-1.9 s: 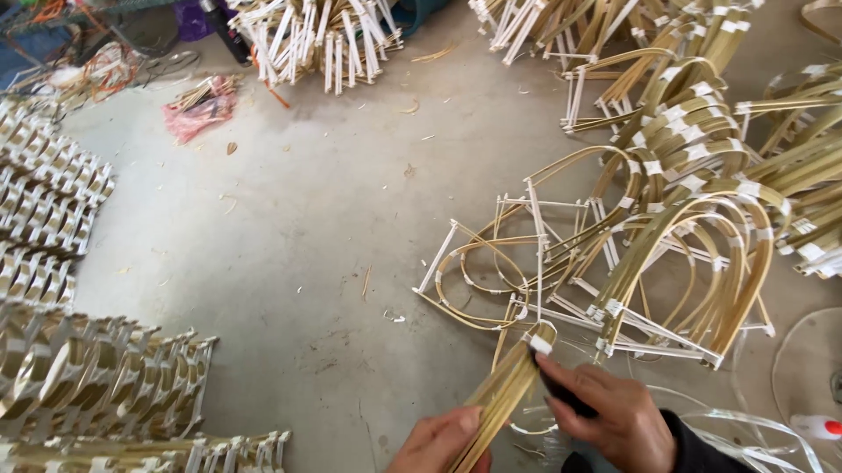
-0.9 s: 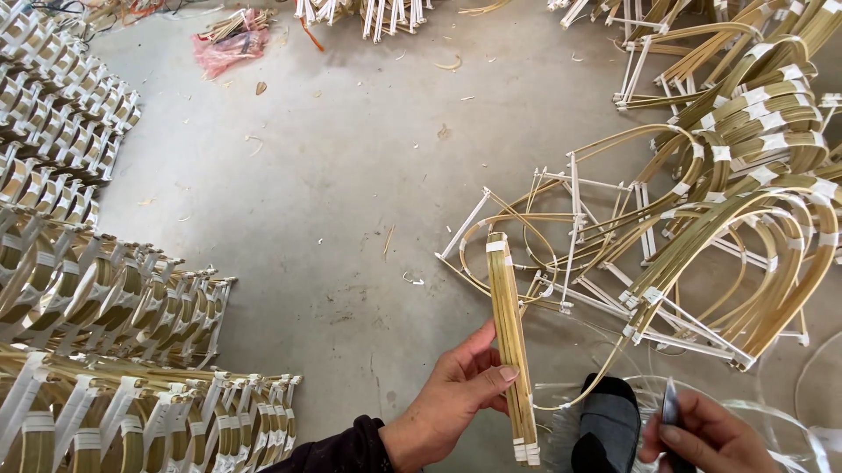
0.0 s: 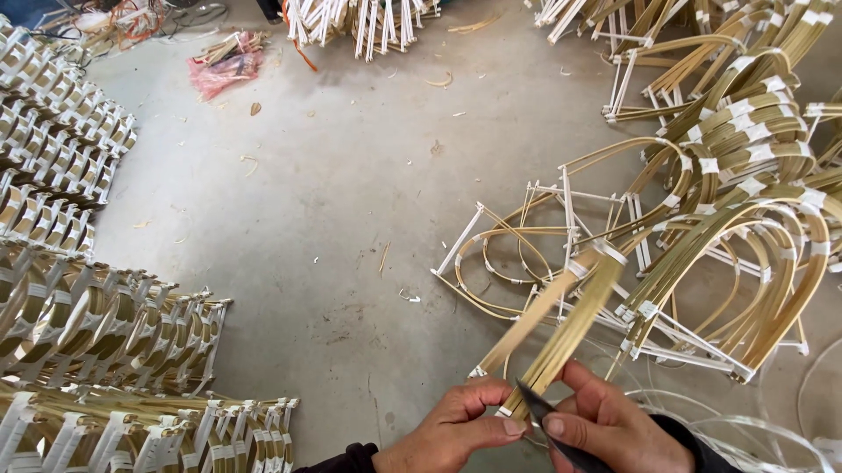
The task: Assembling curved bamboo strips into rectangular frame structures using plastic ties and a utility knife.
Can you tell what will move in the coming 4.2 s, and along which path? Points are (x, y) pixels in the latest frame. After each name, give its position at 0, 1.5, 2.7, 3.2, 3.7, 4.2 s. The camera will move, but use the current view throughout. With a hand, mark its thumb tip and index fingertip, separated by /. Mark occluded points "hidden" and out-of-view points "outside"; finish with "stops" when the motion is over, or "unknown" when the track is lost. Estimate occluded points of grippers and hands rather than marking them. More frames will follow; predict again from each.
utility knife with dark handle: (550, 420) (532, 426) hidden hidden hidden hidden
U-shaped bamboo frame with white crossbar: (550, 335) (515, 297) (569, 265) (502, 295) stops
white plastic tie strip: (803, 384) (803, 384) (803, 384) (780, 343) (756, 408) (585, 353)
left hand: (517, 425)/(528, 424) (524, 450)/(515, 425) (497, 429)/(510, 385) unknown
right hand: (550, 422)/(529, 367) (547, 432)/(520, 377) (753, 457)/(783, 401) (753, 366)/(779, 367) (784, 441)/(779, 444) (602, 364)/(564, 355)

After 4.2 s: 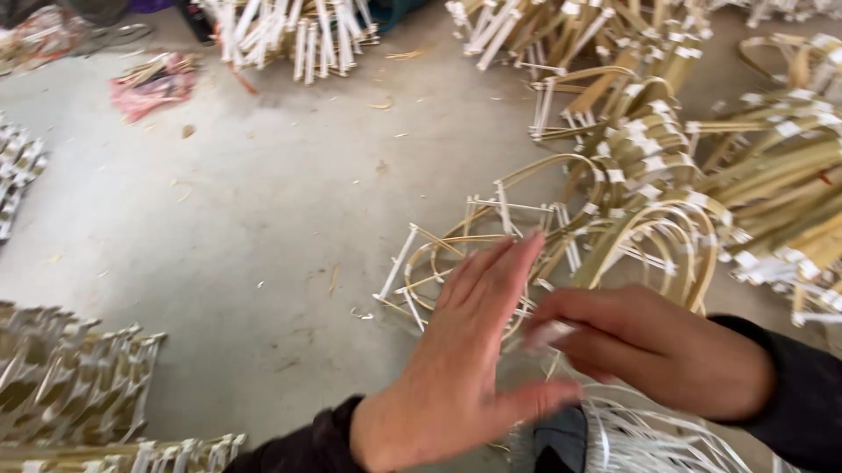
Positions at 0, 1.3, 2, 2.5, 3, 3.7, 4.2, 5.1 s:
U-shaped bamboo frame with white crossbar: (465, 305) (465, 305) (337, 362) (349, 385) (367, 384) (362, 383) (355, 376) (364, 372)
white plastic tie strip: (550, 335) (364, 273) (335, 297) (331, 299) (369, 348) (362, 372) (352, 387) (361, 384)
U-shaped bamboo frame with white crossbar: (432, 276) (432, 276) (432, 276) (432, 276) (432, 276) (432, 276) (432, 276) (371, 383)
left hand: (569, 374)/(526, 233) (298, 339)/(308, 347) (309, 352)/(324, 387) (299, 353)/(319, 376) (327, 347)/(346, 378) (308, 348)/(325, 378) (319, 375)/(301, 361) (326, 385)/(322, 373)
right hand: (565, 341)/(532, 340) (449, 237)/(446, 236) (400, 344)/(392, 336) (412, 295)/(384, 272) (398, 356)/(395, 343) (415, 360)/(419, 371) (440, 285)/(446, 275) (418, 328)/(414, 303)

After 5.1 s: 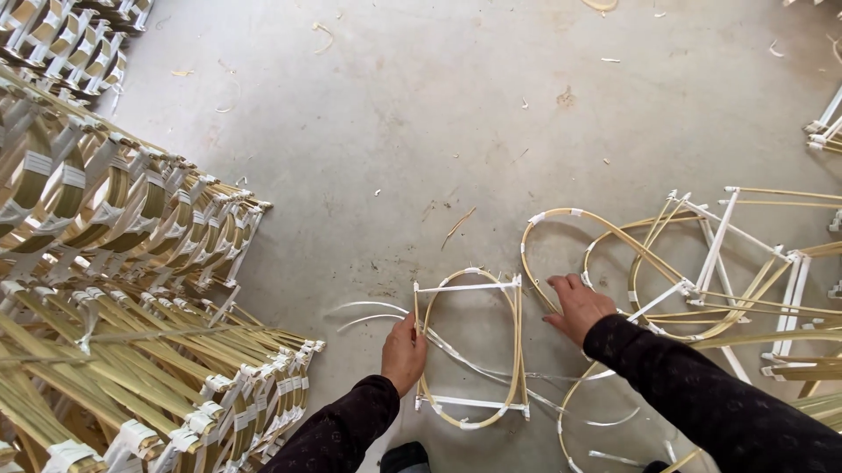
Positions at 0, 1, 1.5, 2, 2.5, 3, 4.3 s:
U-shaped bamboo frame with white crossbar: (599, 269) (464, 341) (472, 340) hidden hidden hidden hidden
U-shaped bamboo frame with white crossbar: (708, 286) (708, 286) (681, 241) (474, 331) (483, 342) stops
double U-shaped bamboo frame with white crossbars: (783, 247) (783, 247) (783, 247) (783, 247) (719, 214) hidden hidden
left hand: (421, 335)/(419, 317) (411, 332)/(401, 310) (422, 338)/(414, 312) (427, 316)/(414, 296) (420, 323)/(414, 293) (506, 309)/(484, 250) (756, 374)/(764, 355)
right hand: (546, 315)/(550, 281) (608, 303)/(624, 272) (592, 268)/(599, 264) (506, 335)/(501, 316) (643, 247)/(643, 240) (591, 419)/(583, 398) outside/(791, 419)

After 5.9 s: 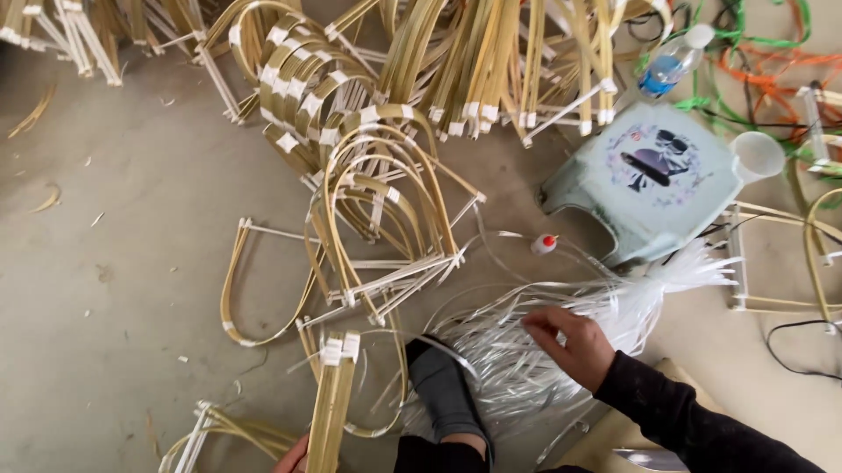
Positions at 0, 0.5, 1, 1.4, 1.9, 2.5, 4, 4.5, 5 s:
utility knife with dark handle: (654, 459) (654, 459) (654, 459) outside outside outside hidden hidden (364, 444)
double U-shaped bamboo frame with white crossbars: hidden hidden (307, 465) outside outside outside outside outside outside
right hand: (536, 333)/(530, 319) (577, 310)/(580, 303) (641, 456)/(647, 445) outside/(608, 467) unknown

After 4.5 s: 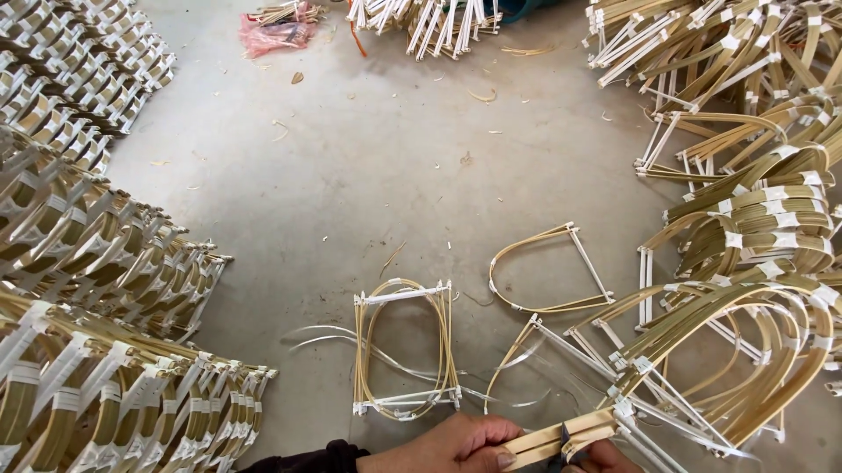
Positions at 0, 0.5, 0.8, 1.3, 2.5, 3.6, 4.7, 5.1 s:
utility knife with dark handle: hidden (568, 434) (566, 422) hidden (546, 391) hidden hidden hidden
double U-shaped bamboo frame with white crossbars: (605, 440) (622, 444) (601, 418) (597, 424) (512, 371) (398, 335) (413, 355) (438, 343)
left hand: (511, 456)/(528, 457) (501, 448)/(515, 451) (494, 437)/(506, 438) (496, 432)/(510, 431) (466, 404)/(477, 399) (357, 352)/(355, 340) (361, 348)/(359, 328) (349, 346)/(365, 323)

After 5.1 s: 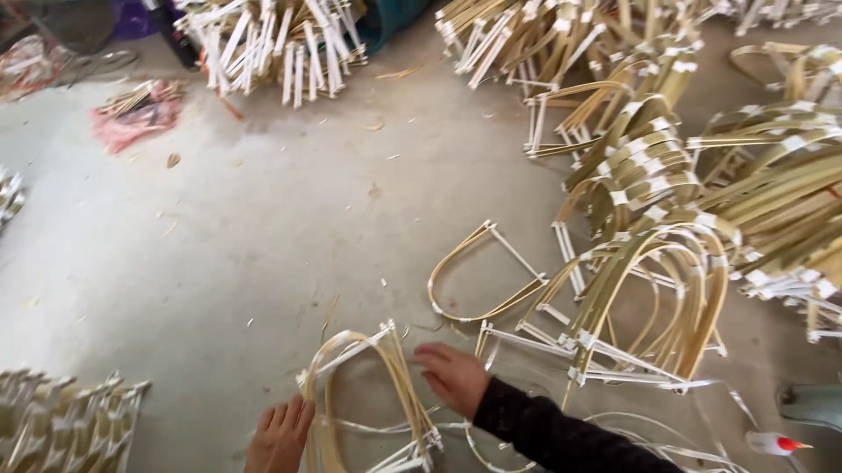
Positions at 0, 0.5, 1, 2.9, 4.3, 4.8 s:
wide taped U-shaped bamboo frame: hidden (645, 206) (656, 223) (498, 414) (500, 389) (500, 386)
left hand: (300, 426)/(309, 395) (319, 395)/(322, 382) (371, 385)/(374, 347) (494, 437)/(509, 407) (520, 467)/(526, 425) (517, 459)/(522, 436)
right hand: (434, 370)/(420, 354) (666, 205)/(675, 173) (719, 208)/(726, 185) (661, 456)/(646, 435) (523, 455)/(501, 396) (525, 457)/(508, 393)

